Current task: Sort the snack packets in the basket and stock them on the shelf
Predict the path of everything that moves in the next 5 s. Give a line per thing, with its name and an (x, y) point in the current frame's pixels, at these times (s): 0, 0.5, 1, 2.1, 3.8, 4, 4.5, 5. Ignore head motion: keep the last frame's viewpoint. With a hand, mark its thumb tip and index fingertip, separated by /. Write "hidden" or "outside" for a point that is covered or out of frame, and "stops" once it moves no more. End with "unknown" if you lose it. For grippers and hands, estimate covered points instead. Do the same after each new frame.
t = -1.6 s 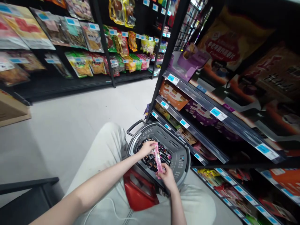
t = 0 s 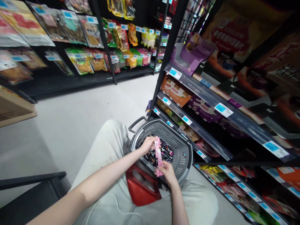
pink stick packet: (159, 156) (162, 155) (161, 161) (165, 151) (152, 161) stops
pink stick packet: hidden hidden hidden hidden hidden hidden (207, 156) (168, 162)
left hand: (158, 138)/(160, 142) (158, 149)/(158, 146) (165, 166)/(165, 167) (157, 146)/(158, 146) (150, 153)/(150, 151) (150, 154)/(150, 151) (155, 155)/(156, 152) (164, 158)/(168, 152)
right hand: (158, 166)/(158, 166) (168, 165)/(168, 163) (172, 159)/(172, 157) (178, 158)/(179, 161) (203, 147)/(203, 146) (210, 147)/(211, 147) (207, 152)/(207, 154) (183, 166)/(180, 161)

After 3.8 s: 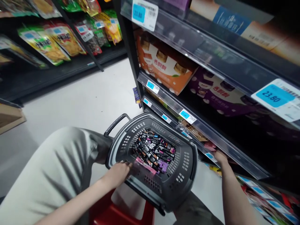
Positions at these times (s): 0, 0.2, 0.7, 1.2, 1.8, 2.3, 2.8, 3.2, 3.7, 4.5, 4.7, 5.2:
pink stick packet: hidden hidden (220, 168) (157, 182) (162, 173) (161, 169) (153, 169) (154, 163) (148, 173) (150, 176) (142, 182) (146, 190)
left hand: (129, 173)/(132, 167) (129, 173)/(131, 167) (131, 182)/(135, 173) outside/(139, 195) outside/(134, 200) (123, 210)/(134, 189) (118, 199)/(128, 186) (121, 188)/(130, 180) outside/(131, 209) (123, 216)/(131, 210) outside/(131, 224) outside
right hand: (214, 148)/(215, 146) (225, 151)/(228, 150) (221, 171)/(220, 171) outside outside/(171, 213) (163, 221)/(162, 210) unknown

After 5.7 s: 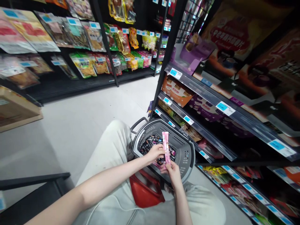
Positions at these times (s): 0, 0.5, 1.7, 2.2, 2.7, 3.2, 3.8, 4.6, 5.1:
pink stick packet: (166, 148) (163, 151) (155, 157) (155, 157) (155, 157) (155, 157) hidden hidden hidden
pink stick packet: hidden hidden hidden hidden hidden hidden (196, 151) (171, 150) (171, 152)
left hand: (168, 152)/(167, 150) (160, 138)/(160, 138) (153, 145)/(150, 146) (151, 152)/(149, 149) (152, 157)/(151, 153) (154, 156)/(153, 153) (166, 154)/(168, 142) (161, 150)/(163, 143) (162, 146)/(163, 145)
right hand: (165, 163)/(163, 163) (161, 165)/(163, 165) (174, 163)/(174, 164) (209, 152)/(209, 150) (205, 144)/(206, 145) (213, 147)/(218, 148) (197, 153)/(198, 153) (181, 157)/(185, 152) (182, 159)/(181, 156)

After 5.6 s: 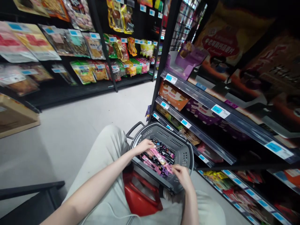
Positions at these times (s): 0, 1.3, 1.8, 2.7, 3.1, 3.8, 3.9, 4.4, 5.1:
pink stick packet: (161, 159) (163, 154) (164, 151) (166, 153) (166, 155) (167, 157) (167, 156) (168, 155) (155, 171)
left hand: (156, 147)/(156, 149) (156, 146)/(155, 145) (157, 145)/(158, 140) (160, 151)/(161, 145) (160, 152)/(162, 151) (160, 155)/(159, 150) (160, 154)/(159, 147) (159, 148)/(161, 146) (162, 169)/(164, 171)
right hand: (172, 168)/(169, 169) (174, 164)/(171, 161) (175, 162)/(177, 157) (174, 159)/(177, 159) (175, 161)/(175, 160) (173, 160)/(174, 164) (173, 160)/(174, 164) (178, 159)/(180, 155) (171, 160)/(170, 158)

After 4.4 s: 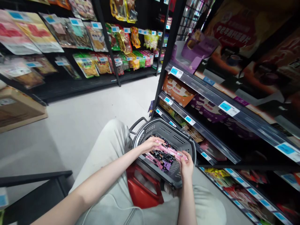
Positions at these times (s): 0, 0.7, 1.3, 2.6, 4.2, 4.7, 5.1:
pink stick packet: (171, 151) (157, 167) (164, 168) (163, 145) (154, 156) (154, 156) hidden
pink stick packet: hidden hidden hidden hidden hidden (213, 152) (197, 157)
left hand: (162, 145)/(164, 142) (164, 166)/(167, 167) (166, 167)/(167, 165) (155, 135)/(157, 136) (152, 153)/(151, 150) (154, 153)/(153, 149) (165, 148)/(166, 141)
right hand: (181, 157)/(183, 152) (173, 157)/(173, 155) (175, 153)/(171, 154) (172, 155)/(170, 152) unknown

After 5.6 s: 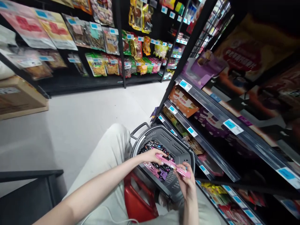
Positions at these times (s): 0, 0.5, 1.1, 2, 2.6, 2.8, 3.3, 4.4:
pink stick packet: (173, 166) (170, 165) (168, 162) (166, 159) (170, 161) (167, 164) (169, 165) (169, 165)
left hand: (164, 165)/(167, 157) (164, 158)/(166, 156) (164, 154)/(163, 153) (161, 152)/(161, 151) (163, 164)/(165, 154) (164, 169)/(167, 163) (170, 171)/(174, 161) (167, 167)/(173, 158)
right hand: (185, 176)/(184, 164) (180, 175)/(181, 168) (180, 170)/(177, 167) (175, 168)/(174, 165) (180, 169)/(183, 164) (177, 168)/(180, 162) (177, 168)/(178, 168) (172, 167)/(171, 166)

